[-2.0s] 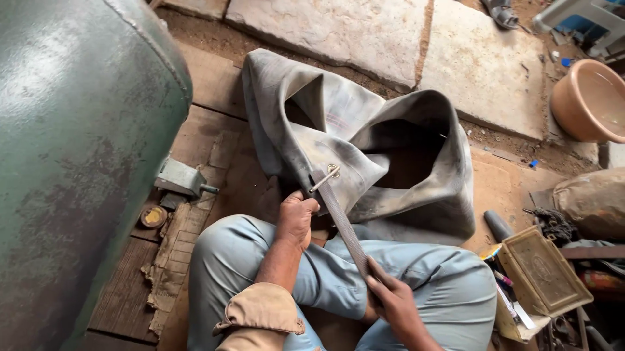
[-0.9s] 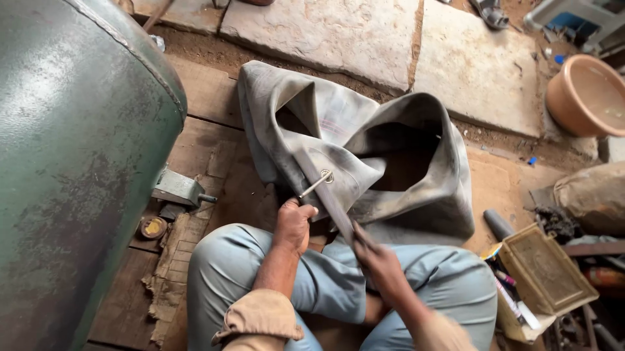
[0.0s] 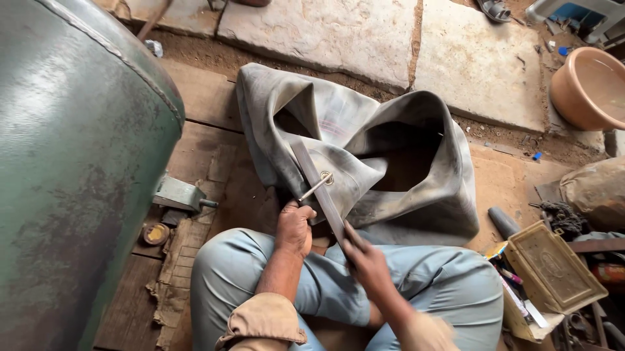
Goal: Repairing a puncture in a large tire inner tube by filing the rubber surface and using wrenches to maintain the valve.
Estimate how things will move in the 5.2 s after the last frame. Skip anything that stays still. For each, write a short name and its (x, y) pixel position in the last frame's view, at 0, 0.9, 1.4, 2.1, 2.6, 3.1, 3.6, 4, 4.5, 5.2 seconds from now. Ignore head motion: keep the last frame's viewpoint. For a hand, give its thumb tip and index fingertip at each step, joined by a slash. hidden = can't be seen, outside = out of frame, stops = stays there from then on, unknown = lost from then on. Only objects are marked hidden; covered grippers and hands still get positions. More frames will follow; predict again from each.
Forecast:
long flat metal file: (323, 198) (323, 182) (311, 161) (311, 152) (325, 195) (328, 194) (331, 194) (310, 160) (327, 207) (310, 188)
left hand: (314, 213)/(314, 197) (319, 209)/(317, 194) (317, 209)/(317, 193) (314, 207)/(312, 193) (313, 209)/(310, 196) (312, 203)/(309, 191) (311, 203)/(310, 195) (312, 203)/(312, 193) (310, 203)/(309, 194) (306, 203)/(307, 192)
right hand: (347, 246)/(346, 228) (353, 235)/(350, 217) (334, 215)/(336, 196) (335, 213)/(336, 194) (347, 246)/(348, 227) unknown

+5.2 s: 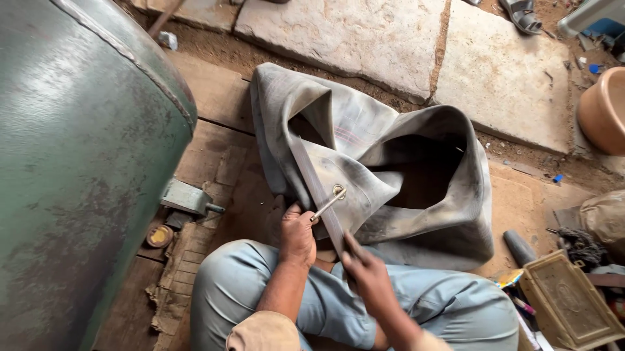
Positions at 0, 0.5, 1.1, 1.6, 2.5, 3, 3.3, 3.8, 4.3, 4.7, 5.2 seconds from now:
long flat metal file: (320, 197) (350, 229) (343, 247) (343, 232) (345, 226) (342, 243) (417, 207) (399, 212) (440, 192) (360, 213) (364, 223)
large grey rubber inner tube: (369, 171) (369, 162) (369, 144) (371, 151) (394, 179) (392, 178) (394, 180) (391, 179) (398, 180) (400, 183) (392, 177)
left hand: (315, 213)/(317, 202) (309, 204)/(313, 195) (302, 191)/(315, 195) (296, 193)/(308, 195) (303, 199)/(309, 198) (306, 206)/(312, 202) (318, 213)/(319, 209) (322, 213)/(327, 206) (341, 223)/(337, 207) (338, 225)/(335, 207) (330, 224)/(329, 206)
right hand: (345, 257)/(347, 236) (376, 270)/(366, 282) (368, 284)/(364, 301) (365, 263)/(361, 284) (366, 263)/(359, 279) (363, 270)/(361, 278) (403, 270)/(393, 277) (406, 250)/(396, 269) (436, 242)/(421, 264) (369, 255)/(362, 268) (368, 264)/(365, 281)

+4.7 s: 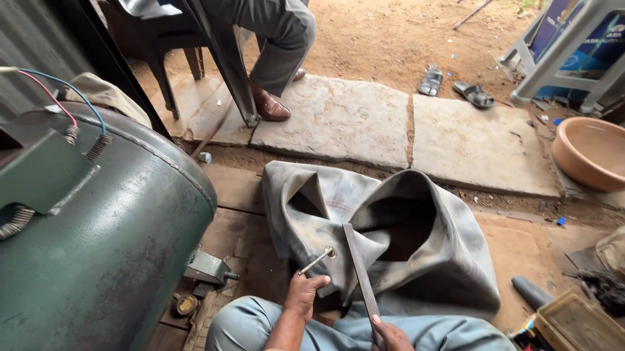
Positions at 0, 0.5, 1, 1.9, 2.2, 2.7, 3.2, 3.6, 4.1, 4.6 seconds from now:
long flat metal file: (361, 276) (359, 281) (364, 304) (330, 280) (321, 250) (306, 236) (319, 266) (344, 287) (319, 244) (306, 245)
large grey rubber inner tube: (376, 237) (370, 234) (360, 235) stops
left hand: (328, 279)/(326, 265) (324, 280)/(323, 265) (324, 282)/(322, 266) (320, 280)/(320, 269) (319, 281)/(319, 267) (319, 280)/(318, 268) (319, 281)/(320, 269) (321, 283)/(321, 274) (319, 284)/(319, 271) (316, 282)/(317, 268)
right hand: (376, 318)/(372, 334) (368, 321)/(368, 341) outside/(390, 334) (347, 331)/(350, 310) (343, 301)/(345, 282) (329, 284)/(330, 267) (343, 315)/(344, 296) (370, 335)/(369, 314) (346, 292)/(346, 273) (333, 290)/(333, 270)

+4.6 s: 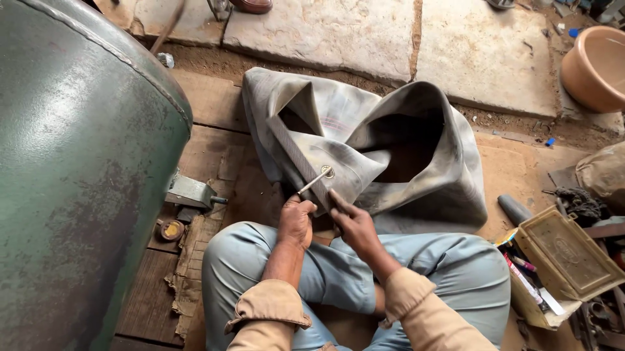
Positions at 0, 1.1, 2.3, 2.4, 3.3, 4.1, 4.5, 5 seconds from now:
long flat metal file: (304, 166) (337, 216) (347, 229) (331, 210) (319, 157) (341, 207) (328, 174) (332, 186)
left hand: (314, 205)/(316, 190) (316, 202)/(317, 189) (317, 202)/(316, 188) (316, 203)/(317, 190) (312, 201)/(311, 181) (310, 198)/(308, 181) (311, 194)/(311, 180) (308, 190)/(311, 175)
right hand: (334, 213)/(333, 193) (361, 264)/(358, 244) (373, 271)/(369, 253) (360, 256)/(358, 237) (342, 204)/(340, 187) (372, 246)/(366, 230) (356, 212)/(343, 204) (356, 216)/(350, 228)

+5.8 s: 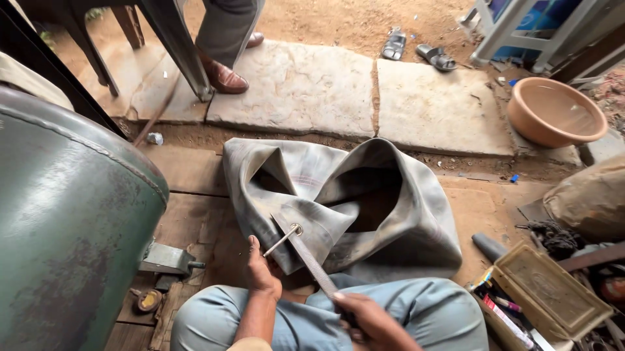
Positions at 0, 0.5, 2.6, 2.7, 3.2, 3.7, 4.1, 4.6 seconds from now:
long flat metal file: (309, 261) (474, 214) outside outside (615, 308) stops
left hand: (249, 236)/(271, 229) (257, 238)/(282, 229) (285, 307)/(293, 289) (293, 300)/(299, 290) (324, 290)/(316, 283) (361, 299)/(348, 285) (409, 290)/(405, 255) (501, 223)/(473, 170)
right hand: (337, 294)/(341, 313) (445, 272)/(430, 288) outside outside outside (463, 331)/(462, 334) outside/(608, 337) outside

